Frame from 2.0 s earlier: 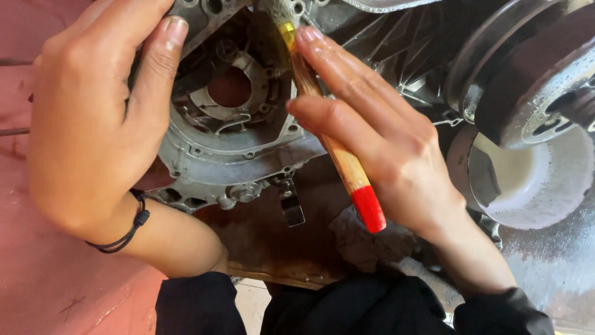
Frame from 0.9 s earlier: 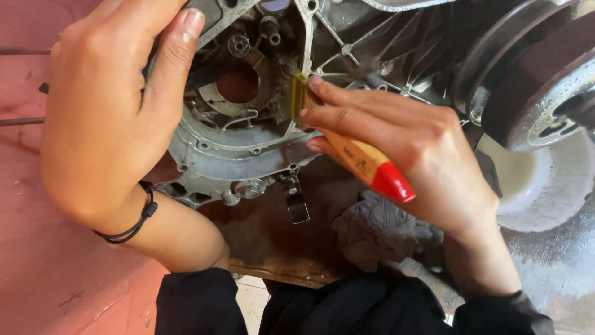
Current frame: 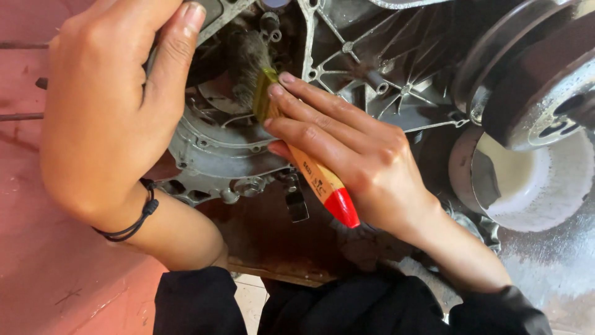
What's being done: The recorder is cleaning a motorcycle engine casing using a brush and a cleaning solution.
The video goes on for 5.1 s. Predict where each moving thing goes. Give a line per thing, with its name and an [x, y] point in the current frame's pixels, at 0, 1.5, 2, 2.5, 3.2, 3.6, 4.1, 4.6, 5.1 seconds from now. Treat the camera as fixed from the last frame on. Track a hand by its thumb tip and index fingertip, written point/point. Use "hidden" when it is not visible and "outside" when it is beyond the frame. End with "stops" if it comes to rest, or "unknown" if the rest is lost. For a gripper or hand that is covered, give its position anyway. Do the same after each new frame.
wooden paintbrush with red tip: [296, 144] [259, 171] [290, 149] [278, 177] [276, 173] [292, 149] [285, 179] [294, 149] [290, 175]
left hand: [177, 27]/[177, 32] [174, 32]/[176, 35] [176, 34]/[178, 33] [173, 33]/[183, 24] [174, 32]/[179, 32] [175, 34]/[183, 20] [176, 42]/[182, 30] [174, 36]/[181, 30] [169, 40]/[183, 18]
right hand: [278, 151]/[276, 124] [259, 166]/[234, 144] [283, 166]/[254, 144] [280, 172]/[258, 150] [286, 174]/[255, 152] [297, 170]/[259, 149] [292, 177]/[259, 158] [287, 172]/[257, 149] [276, 183]/[252, 156]

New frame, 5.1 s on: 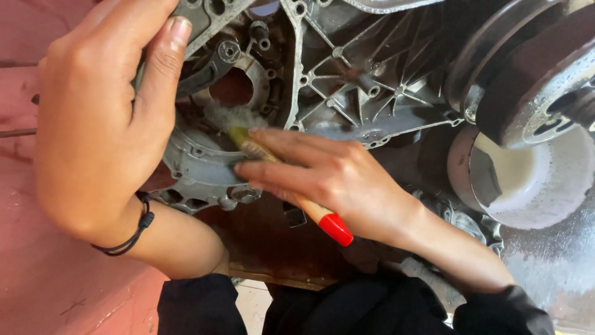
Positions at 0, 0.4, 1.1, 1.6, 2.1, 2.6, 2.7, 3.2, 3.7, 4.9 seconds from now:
wooden paintbrush with red tip: [284, 177] [287, 154] [254, 155] [239, 187] [261, 205] [294, 171] [286, 159] [273, 160] [282, 134] [265, 146]
left hand: [156, 48]/[169, 25] [153, 52]/[164, 35] [174, 28]/[166, 47] [167, 37]/[157, 59] [164, 54]/[162, 64] [162, 45]/[169, 32] [161, 48]/[171, 20] [156, 47]/[165, 10] stops
right hand: [271, 185]/[246, 159] [269, 174]/[249, 152] [226, 183]/[219, 162] [226, 201]/[216, 177] [256, 214]/[247, 182] [281, 190]/[264, 164] [273, 168]/[259, 139] [273, 172]/[263, 149] [266, 152]/[266, 131] [250, 161]/[246, 146]

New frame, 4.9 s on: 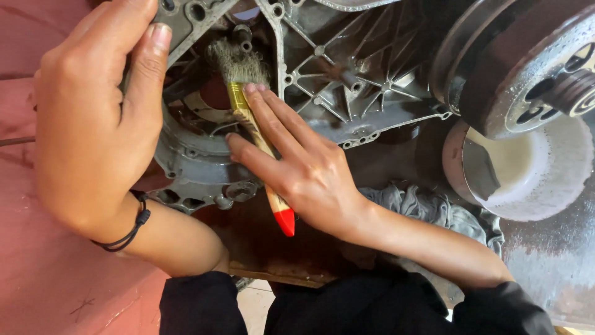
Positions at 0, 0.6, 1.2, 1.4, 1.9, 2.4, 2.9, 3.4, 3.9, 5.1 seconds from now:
wooden paintbrush with red tip: [258, 141] [260, 135] [264, 148] [258, 144] [259, 143] [254, 175] [264, 141] [273, 149] [269, 202] [318, 139]
left hand: [144, 46]/[150, 13] [139, 49]/[148, 22] [138, 53]/[149, 28] [137, 57]/[147, 26] [137, 57]/[148, 26] [137, 55]/[146, 34] [147, 53]/[149, 50] [141, 60]/[146, 51] [142, 58]/[147, 52] [148, 64]/[148, 63]
right hand: [245, 157]/[240, 142] [259, 151]/[245, 136] [272, 144]/[254, 130] [268, 144]/[255, 131] [261, 151]/[252, 135] [255, 177]/[242, 159] [260, 148]/[255, 131] [256, 155]/[255, 137] [263, 216]/[259, 190] [280, 162]/[285, 140]

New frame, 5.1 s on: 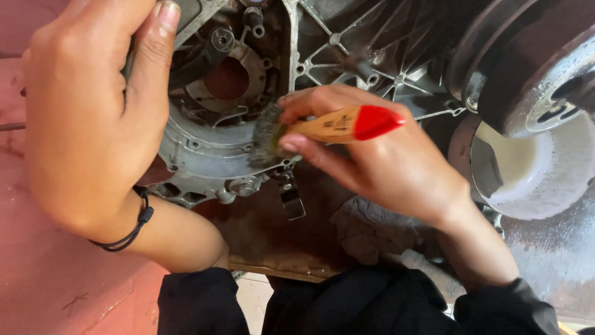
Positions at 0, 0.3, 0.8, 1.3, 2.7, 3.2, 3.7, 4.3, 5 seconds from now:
wooden paintbrush with red tip: [325, 128] [397, 133] [331, 145] [251, 182] [373, 127] [353, 174] [334, 208] [349, 199] [365, 186]
left hand: [148, 42]/[147, 42] [147, 45]/[159, 41] [152, 45]/[154, 46] [157, 56]/[156, 60] unknown
right hand: [286, 151]/[291, 129] [354, 140]/[333, 113] [313, 173]/[301, 149] [255, 190]/[235, 169] [341, 150]/[330, 128] [307, 165]/[312, 130] [299, 182]/[305, 139] [298, 186]/[299, 137] [316, 179]/[314, 141]

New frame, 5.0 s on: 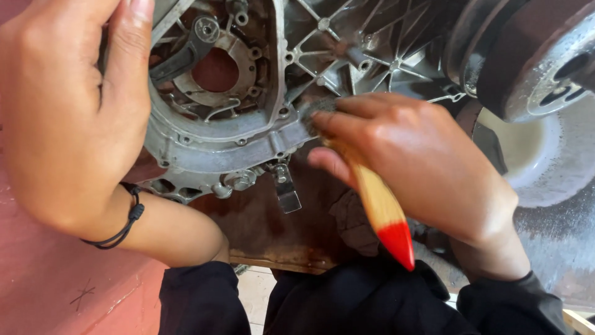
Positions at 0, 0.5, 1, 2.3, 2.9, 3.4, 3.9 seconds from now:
wooden paintbrush with red tip: [363, 179] [341, 202] [291, 233] [374, 163] [365, 178] [350, 150] [354, 157]
left hand: [127, 33]/[135, 34] [127, 34]/[137, 33] [125, 40]/[129, 52] [140, 27]/[146, 31] [133, 29]/[148, 24] [126, 30]/[139, 21] [137, 24]/[147, 25]
right hand: [311, 171]/[309, 130] [291, 184]/[282, 147] [261, 214]/[258, 168] [328, 146]/[334, 121] [321, 155]/[323, 129] [310, 119]/[328, 116] [299, 111]/[299, 92]

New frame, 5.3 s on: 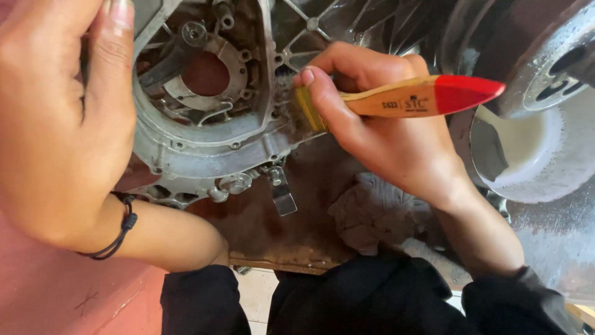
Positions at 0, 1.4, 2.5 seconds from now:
wooden paintbrush with red tip: [381, 101] [365, 120] [325, 134]
left hand: [102, 37]/[118, 35] [97, 41]/[101, 5] [92, 36]/[119, 19]
right hand: [307, 74]/[307, 81] [300, 76]/[294, 72] [283, 106]/[269, 64]

